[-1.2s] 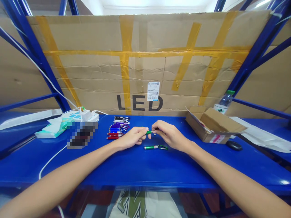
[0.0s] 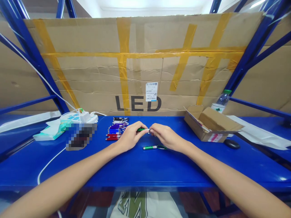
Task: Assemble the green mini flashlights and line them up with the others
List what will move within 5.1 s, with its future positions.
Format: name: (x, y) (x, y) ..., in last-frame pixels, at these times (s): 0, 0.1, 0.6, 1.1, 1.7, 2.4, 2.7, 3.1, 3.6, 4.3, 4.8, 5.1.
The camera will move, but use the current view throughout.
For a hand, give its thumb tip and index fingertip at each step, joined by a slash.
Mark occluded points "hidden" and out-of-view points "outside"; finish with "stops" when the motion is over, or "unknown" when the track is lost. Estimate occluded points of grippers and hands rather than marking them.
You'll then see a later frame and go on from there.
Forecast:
green mini flashlight: (143, 130) (143, 131) (143, 132) (143, 132) (142, 132) (146, 131) (145, 130) (143, 129) (144, 139) (145, 143) stops
left hand: (148, 131)/(147, 132) (149, 132)/(147, 133) (149, 133)/(147, 134) (148, 133)/(146, 133) (149, 131)/(146, 132) (150, 133)/(148, 136) (149, 130)/(148, 134) (147, 130)/(146, 130) (150, 140)/(151, 138) (137, 131)/(140, 129) (144, 131)/(146, 128) (142, 130)/(144, 127)
right hand: (151, 131)/(152, 136) (150, 132)/(153, 138) (149, 130)/(153, 137) (156, 125)/(159, 130) (158, 125)/(158, 127) (151, 132)/(146, 130) (152, 131)/(147, 128) (152, 127)/(150, 130) (164, 132)/(168, 133) (161, 129)/(159, 131) (157, 123)/(155, 125) (160, 129)/(159, 131)

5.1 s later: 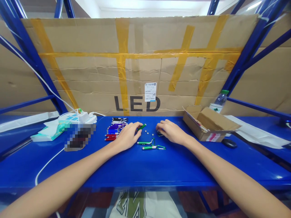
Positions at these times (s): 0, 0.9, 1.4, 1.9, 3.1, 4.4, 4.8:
green mini flashlight: (141, 127) (146, 132) (142, 127) (144, 130) (143, 128) (145, 132) (136, 122)
left hand: (141, 130)/(143, 127) (146, 135)/(148, 131) (143, 128)/(146, 125) (146, 133)/(147, 130) (143, 130)/(146, 128) (147, 135)/(148, 133) (141, 124)/(140, 122)
right hand: (159, 129)/(158, 131) (151, 129)/(152, 131) (151, 134)/(145, 133) (152, 128)/(153, 130) (153, 135)/(145, 133) (150, 130)/(150, 131) (150, 130)/(144, 125)

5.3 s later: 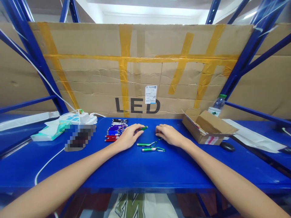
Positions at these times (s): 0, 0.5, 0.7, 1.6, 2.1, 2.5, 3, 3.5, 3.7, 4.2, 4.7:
green mini flashlight: (142, 128) (145, 131) (146, 131) (145, 132) (146, 131) (145, 133) (142, 128) (145, 130) (145, 131) (145, 130) (141, 134)
green carabiner clip: (160, 139) (160, 139) (160, 139) hidden hidden hidden (160, 138) (152, 129) (151, 129) (151, 129) (149, 135)
left hand: (143, 130)/(146, 128) (147, 129)/(145, 137) (148, 128)/(145, 138) (145, 135)/(146, 133) (146, 132)/(146, 133) (147, 132)/(145, 138) (144, 126)/(143, 135) (148, 128)/(146, 136) (149, 130)/(147, 137) (148, 131)/(148, 135) (147, 136)/(146, 134)
right hand: (157, 132)/(157, 134) (150, 131)/(149, 130) (150, 131)/(150, 132) (149, 132)/(152, 137) (150, 131)/(151, 133) (150, 132)/(151, 135) (161, 138)/(161, 135) (151, 131)/(152, 129) (150, 133)/(148, 129) (149, 131)/(149, 134) (152, 129)/(148, 131)

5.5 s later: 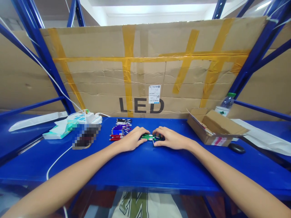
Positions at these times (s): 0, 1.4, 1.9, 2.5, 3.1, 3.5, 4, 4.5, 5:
green mini flashlight: (148, 139) (148, 138) (147, 137) (149, 139) (149, 139) (147, 139) (147, 140) (138, 156) (115, 150)
green mini flashlight: (147, 137) (147, 136) (147, 136) (149, 137) (148, 137) (146, 138) (146, 138) (139, 153) (117, 147)
green mini flashlight: (147, 135) (147, 134) (146, 134) (147, 135) (147, 136) (146, 136) (146, 137) (139, 151) (118, 147)
green carabiner clip: (157, 137) (156, 136) (156, 135) hidden hidden hidden hidden (149, 151) (124, 148)
left hand: (148, 140)/(151, 135) (148, 140)/(148, 135) (148, 139)/(148, 134) (148, 137)/(150, 135) (149, 139)/(151, 137) (151, 141)/(150, 136) (150, 142)/(150, 137) (140, 157)/(143, 152) (116, 150)/(121, 142)
right hand: (153, 143)/(153, 136) (156, 138)/(155, 137) (155, 135)/(156, 136) (155, 136)/(157, 140) (154, 137)/(154, 138) (153, 141)/(153, 138) (155, 141)/(156, 140) (156, 130)/(157, 132) (156, 132)/(157, 134)

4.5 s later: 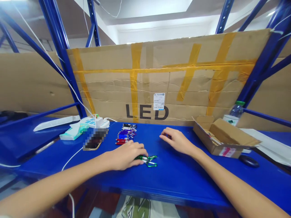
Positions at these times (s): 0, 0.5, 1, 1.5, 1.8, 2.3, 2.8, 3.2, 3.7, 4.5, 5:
green mini flashlight: (142, 161) (121, 154) (119, 152) (123, 151) (123, 150) (124, 152) (124, 152) (120, 152) stops
green mini flashlight: (142, 159) (122, 151) (120, 150) (124, 149) (124, 147) (125, 150) (126, 149) (120, 149) stops
green mini flashlight: (142, 156) (123, 151) (121, 149) (125, 148) (124, 146) (125, 148) (126, 148) (122, 147) stops
green carabiner clip: (152, 157) (129, 153) (127, 150) (131, 148) stops
left hand: (143, 163)/(147, 158) (121, 154)/(126, 146) (117, 152)/(120, 148) (123, 150)/(126, 146) (127, 152)/(129, 138) (128, 156)/(128, 139) (127, 143)/(128, 135) (131, 134)/(131, 128) (132, 124)/(131, 121) (129, 125)/(130, 123) (129, 125)/(131, 123)
right hand: (160, 136)/(161, 139) (160, 138)/(161, 141) (158, 142)/(158, 143) (158, 143)/(158, 144) (157, 144)/(158, 144) (157, 144)/(158, 144) (157, 144)/(158, 143) (157, 144)/(157, 143) (158, 143)/(159, 143) stops

